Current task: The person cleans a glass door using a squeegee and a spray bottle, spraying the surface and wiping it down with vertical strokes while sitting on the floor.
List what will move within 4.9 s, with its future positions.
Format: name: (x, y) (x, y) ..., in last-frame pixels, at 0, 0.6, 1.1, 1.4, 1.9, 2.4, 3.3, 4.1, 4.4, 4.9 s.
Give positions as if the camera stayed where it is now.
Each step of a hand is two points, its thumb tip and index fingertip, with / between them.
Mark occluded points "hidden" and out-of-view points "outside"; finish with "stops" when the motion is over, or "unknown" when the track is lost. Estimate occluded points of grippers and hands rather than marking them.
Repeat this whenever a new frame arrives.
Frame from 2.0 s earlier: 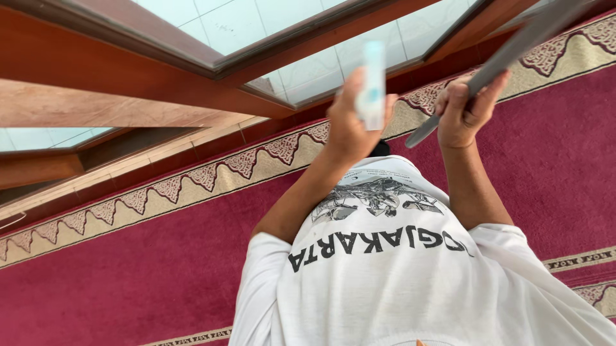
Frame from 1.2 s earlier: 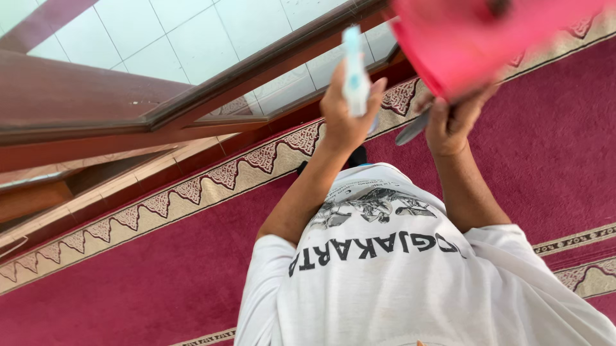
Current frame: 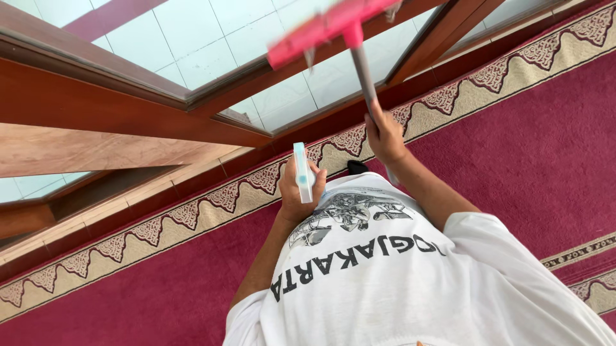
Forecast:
white spray bottle with light blue nozzle: (303, 175) (304, 173) (300, 181) (308, 186) (315, 210) (315, 210) (315, 209) (321, 208) (323, 205) (329, 199)
pink squeegee with gray handle: (363, 72) (334, 75) (289, 30) (283, 35) (279, 58) (278, 30) (292, 34) (317, 1) (335, 25) outside
left hand: (324, 170)/(301, 148) (322, 172)/(304, 149) (318, 175)/(296, 158) (327, 181)/(305, 165) (332, 206)/(308, 190) (333, 205)/(312, 189) (332, 205)/(314, 189) (339, 205)/(324, 188) (341, 204)/(328, 186) (345, 199)/(332, 181)
right hand: (368, 116)/(374, 96) (338, 117)/(342, 96) (287, 67)/(293, 42) (280, 67)/(282, 42) (289, 101)/(286, 77) (281, 69)/(281, 43) (298, 78)/(296, 52) (313, 41)/(323, 9) (327, 74)/(338, 48) (313, 49)/(323, 24)

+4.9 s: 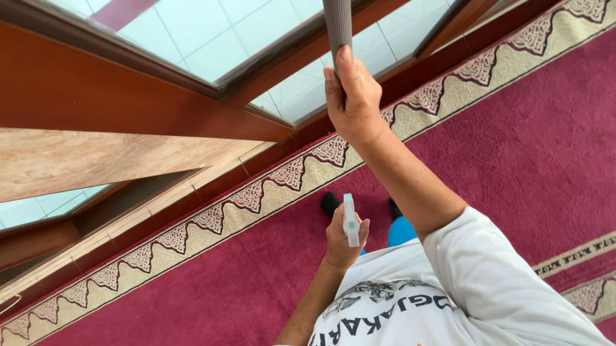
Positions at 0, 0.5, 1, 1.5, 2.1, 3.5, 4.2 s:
white spray bottle with light blue nozzle: (351, 222) (360, 212) (364, 217) (363, 215) (364, 214) (362, 212) (358, 207)
pink squeegee with gray handle: (338, 21) (380, 54) (381, 51) (387, 28) (369, 21) (343, 0) (317, 27)
left hand: (368, 221)/(354, 204) (378, 209)/(359, 192) (380, 213)/(365, 199) (381, 212)/(363, 196) (382, 212)/(366, 197) (380, 207)/(360, 192) (376, 204)/(358, 191)
right hand: (332, 76)/(346, 54) (377, 104)/(382, 82) (377, 96)/(390, 75) (379, 46)/(398, 18) (355, 50)/(376, 21) (335, 42)/(348, 13) (315, 49)/(326, 11)

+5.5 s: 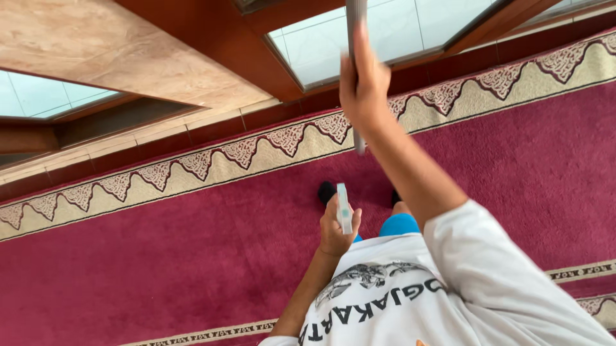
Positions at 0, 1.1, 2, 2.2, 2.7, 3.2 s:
white spray bottle with light blue nozzle: (344, 210) (328, 212) (317, 201) (316, 200) (319, 201) (325, 205)
pink squeegee with gray handle: (356, 13) hidden outside outside outside outside
left hand: (360, 210)/(344, 192) (348, 207)/(328, 190) (336, 199)/(318, 183) (335, 198)/(317, 182) (338, 197)/(320, 182) (341, 201)/(321, 188)

